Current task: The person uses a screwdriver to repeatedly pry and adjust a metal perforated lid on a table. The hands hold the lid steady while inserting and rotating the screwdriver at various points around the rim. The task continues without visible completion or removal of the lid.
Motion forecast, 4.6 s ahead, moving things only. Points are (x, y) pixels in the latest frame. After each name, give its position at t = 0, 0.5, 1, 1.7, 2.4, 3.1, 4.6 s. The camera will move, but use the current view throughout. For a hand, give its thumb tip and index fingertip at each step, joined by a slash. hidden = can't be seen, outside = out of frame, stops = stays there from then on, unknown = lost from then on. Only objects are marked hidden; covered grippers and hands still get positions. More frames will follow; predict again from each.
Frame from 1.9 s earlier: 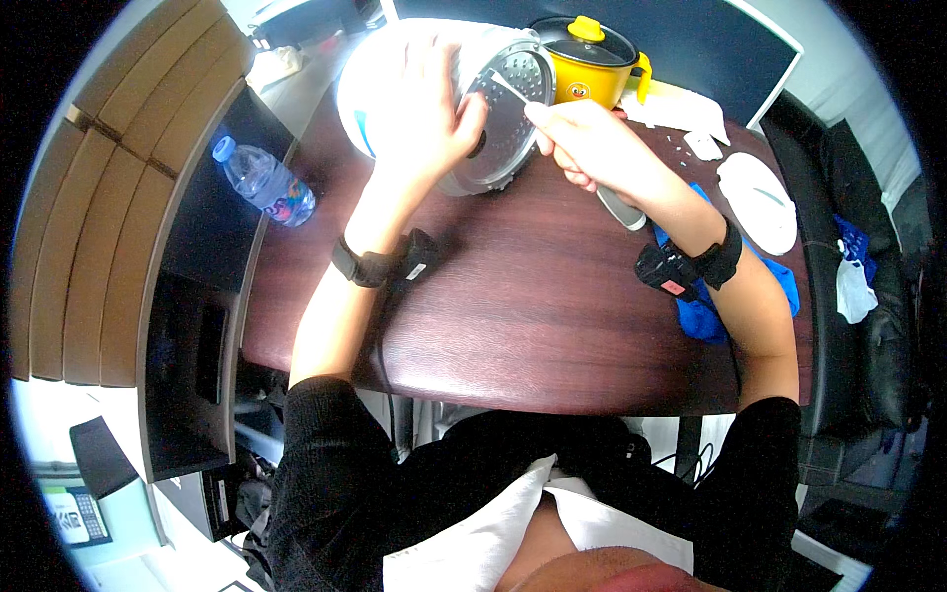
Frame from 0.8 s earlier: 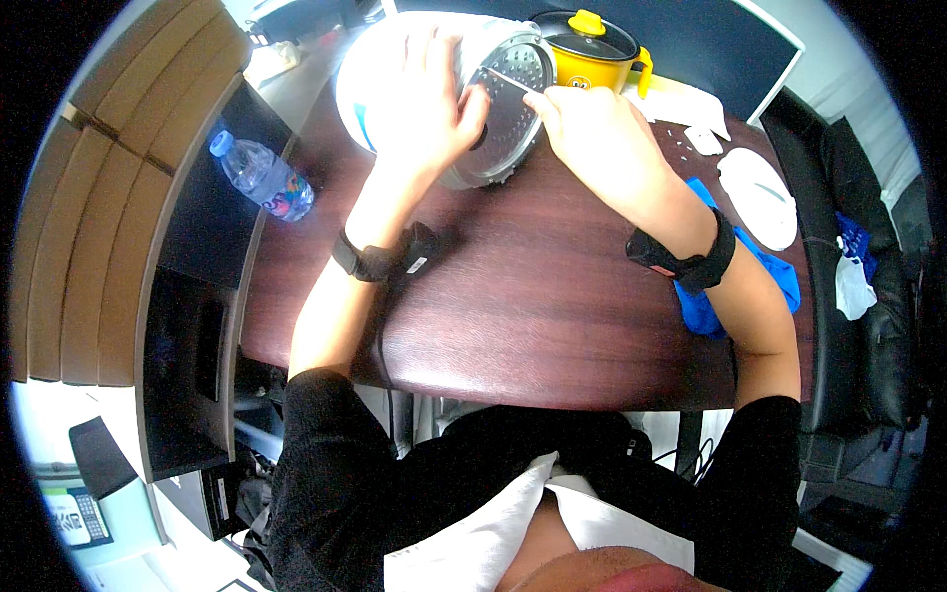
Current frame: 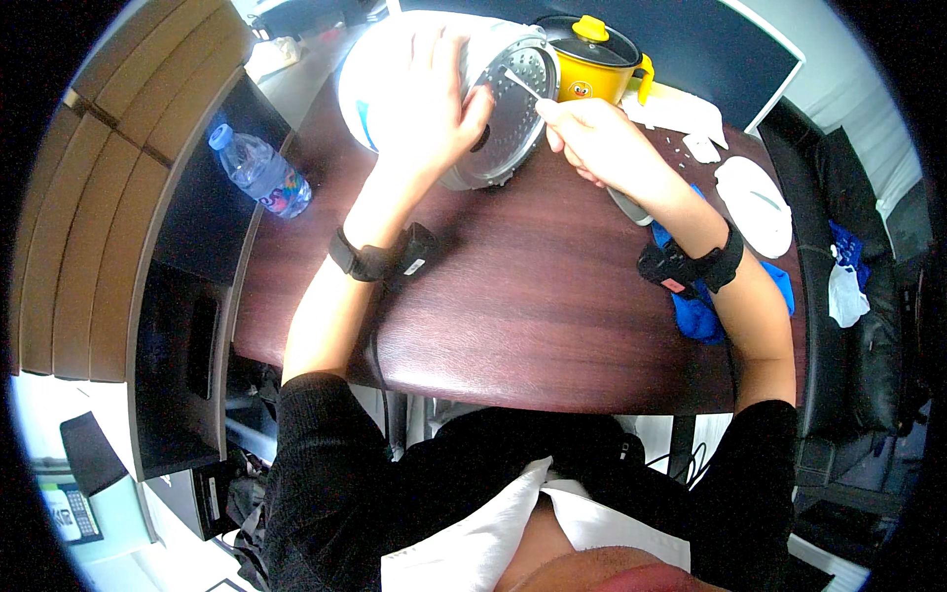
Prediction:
screwdriver with gray and white handle: (586, 144) (571, 151) (580, 83) (572, 146) (576, 140) (628, 167) (583, 161)
right hand: (538, 107)/(555, 148) (524, 108)/(544, 157) (543, 86)/(568, 79) (526, 112)/(542, 147) (523, 102)/(553, 140) (620, 157)/(610, 170) (609, 168)/(574, 192)

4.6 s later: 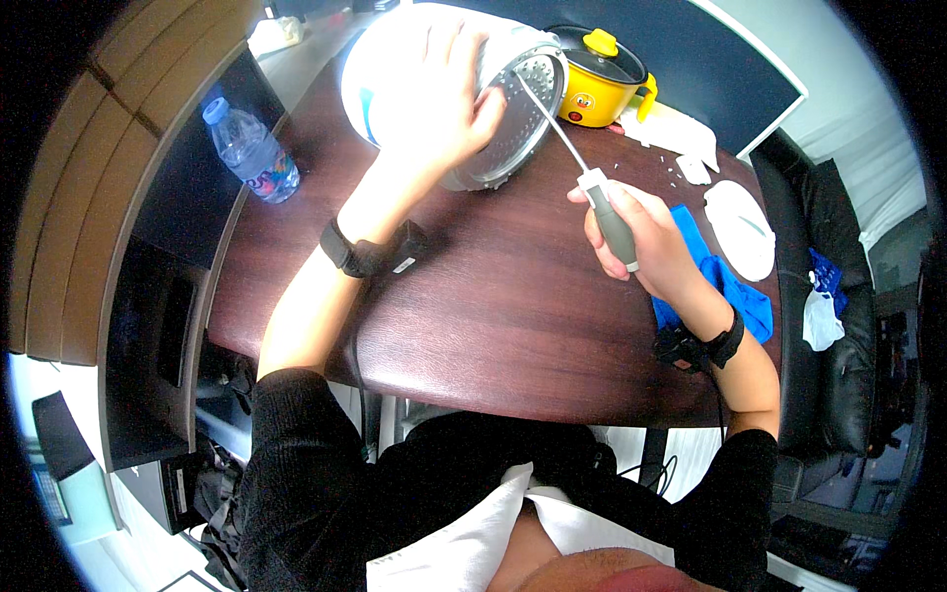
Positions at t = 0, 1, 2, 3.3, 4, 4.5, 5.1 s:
screwdriver with gray and white handle: (586, 173) (581, 174) (590, 165) (602, 158) (619, 110) (600, 154) (619, 115)
right hand: (611, 183)/(573, 202) (607, 182)/(564, 204) (617, 170)/(578, 197) (627, 160)/(597, 186) (633, 134)/(645, 117) (626, 157)/(598, 183) (637, 134)/(648, 118)

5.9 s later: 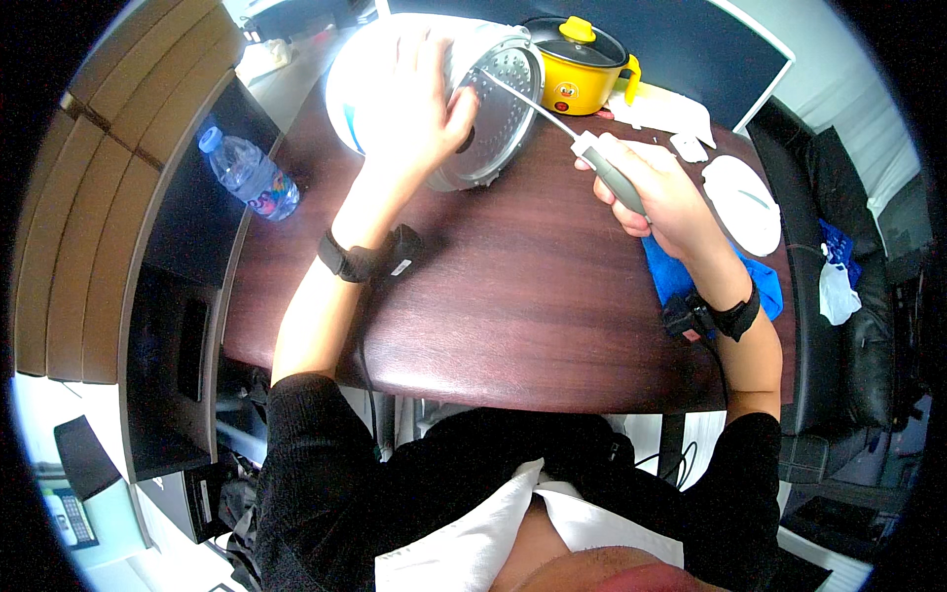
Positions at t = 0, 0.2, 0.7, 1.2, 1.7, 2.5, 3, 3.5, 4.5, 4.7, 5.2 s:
white rice cooker with perforated metal base: (436, 101) (435, 99) (436, 100) (435, 99) (436, 101) (437, 100) (433, 101) (437, 99) (438, 100) (433, 104) (387, 148)
screwdriver with gray and white handle: (577, 139) (578, 140) (577, 138) (577, 136) (580, 129) (606, 77) (491, 54) (631, 83) (658, 106) (611, 76) (500, 79)
left hand: (468, 86)/(449, 38) (466, 85)/(449, 36) (468, 85)/(450, 35) (467, 85)/(451, 35) (467, 85)/(451, 34) (470, 87)/(454, 33) (464, 86)/(446, 36) (466, 85)/(451, 33) (457, 89)/(440, 37) (440, 110)/(412, 52) (389, 202)/(333, 122)

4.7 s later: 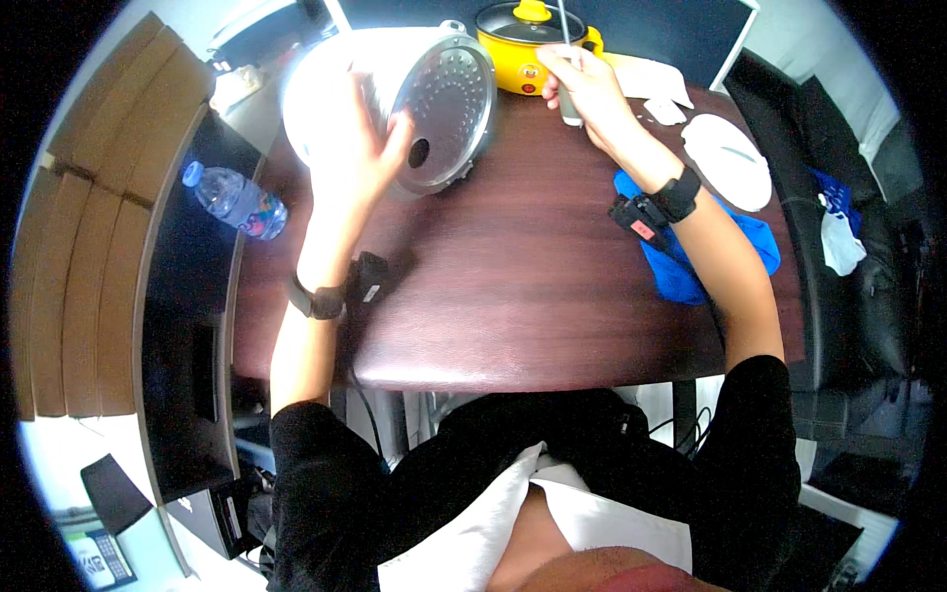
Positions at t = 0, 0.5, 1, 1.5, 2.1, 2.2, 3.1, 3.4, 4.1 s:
white rice cooker with perforated metal base: (392, 108) (357, 157) (373, 127) (383, 105) stops
screwdriver with gray and white handle: (567, 50) (456, 73) (469, 55) (457, 43) (469, 48) (468, 46) (527, 121) (510, 122) (507, 125)
left hand: (401, 113)/(363, 63) (365, 207)/(300, 141) (377, 167)/(324, 103) (390, 114)/(335, 64) (402, 106)/(371, 48) (405, 99)/(375, 44) (411, 79)/(383, 32) stops
right hand: (540, 54)/(535, 59) (433, 72)/(433, 83) (445, 60)/(449, 69) (433, 59)/(457, 47) (443, 57)/(466, 45) (442, 57)/(465, 45) (531, 132)/(524, 146) (511, 132)/(510, 151) (507, 136)/(506, 152)

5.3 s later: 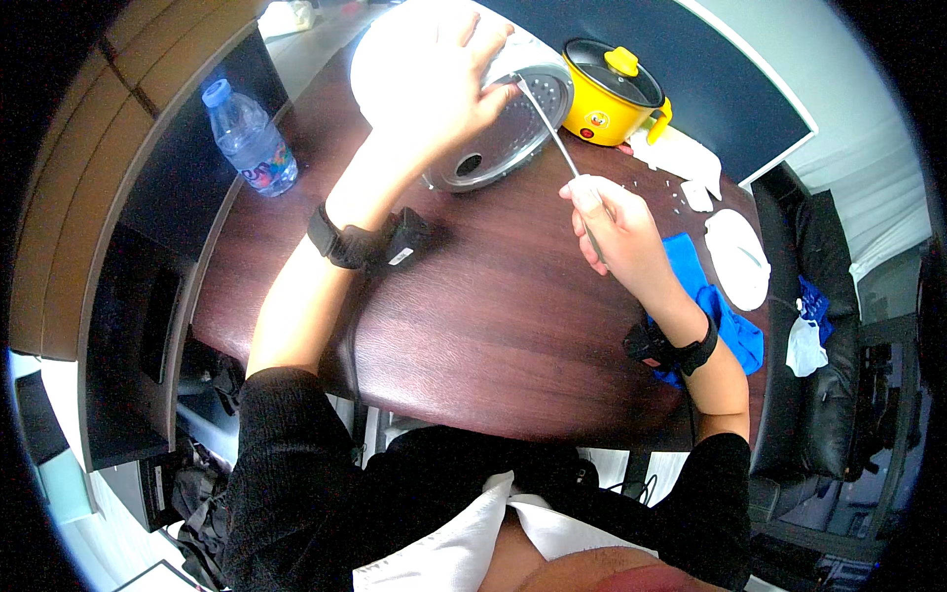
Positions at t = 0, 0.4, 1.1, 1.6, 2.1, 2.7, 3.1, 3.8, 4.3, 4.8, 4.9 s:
screwdriver with gray and white handle: (576, 176) (578, 179) (579, 179) (579, 174) (596, 151) (565, 176) (582, 159) (592, 165) (579, 172) (571, 175) (581, 168)
right hand: (575, 187)/(570, 211) (571, 190)/(581, 213) (596, 198)/(578, 212) (582, 188)/(574, 205) (599, 177)/(610, 164) (576, 184)/(552, 192) (588, 176)/(585, 166) (603, 171)/(579, 186) (590, 181)/(563, 191) (578, 184)/(557, 197) (584, 182)/(580, 186)

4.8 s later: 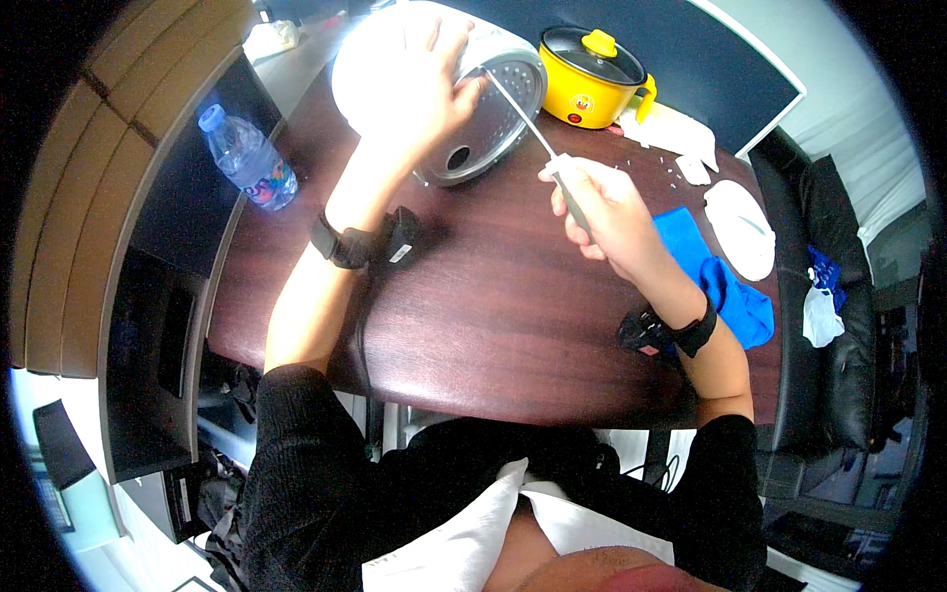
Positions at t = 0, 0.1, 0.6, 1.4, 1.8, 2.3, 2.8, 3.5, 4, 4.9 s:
screwdriver with gray and white handle: (553, 157) (563, 149) (571, 147) (579, 128) (569, 144) (560, 152) (555, 156) stops
right hand: (561, 164)/(544, 180) (566, 162)/(565, 167) (581, 153)/(566, 173) (585, 146)/(591, 135) (578, 150)/(567, 165) (571, 155)/(552, 175) (566, 159)/(547, 181) stops

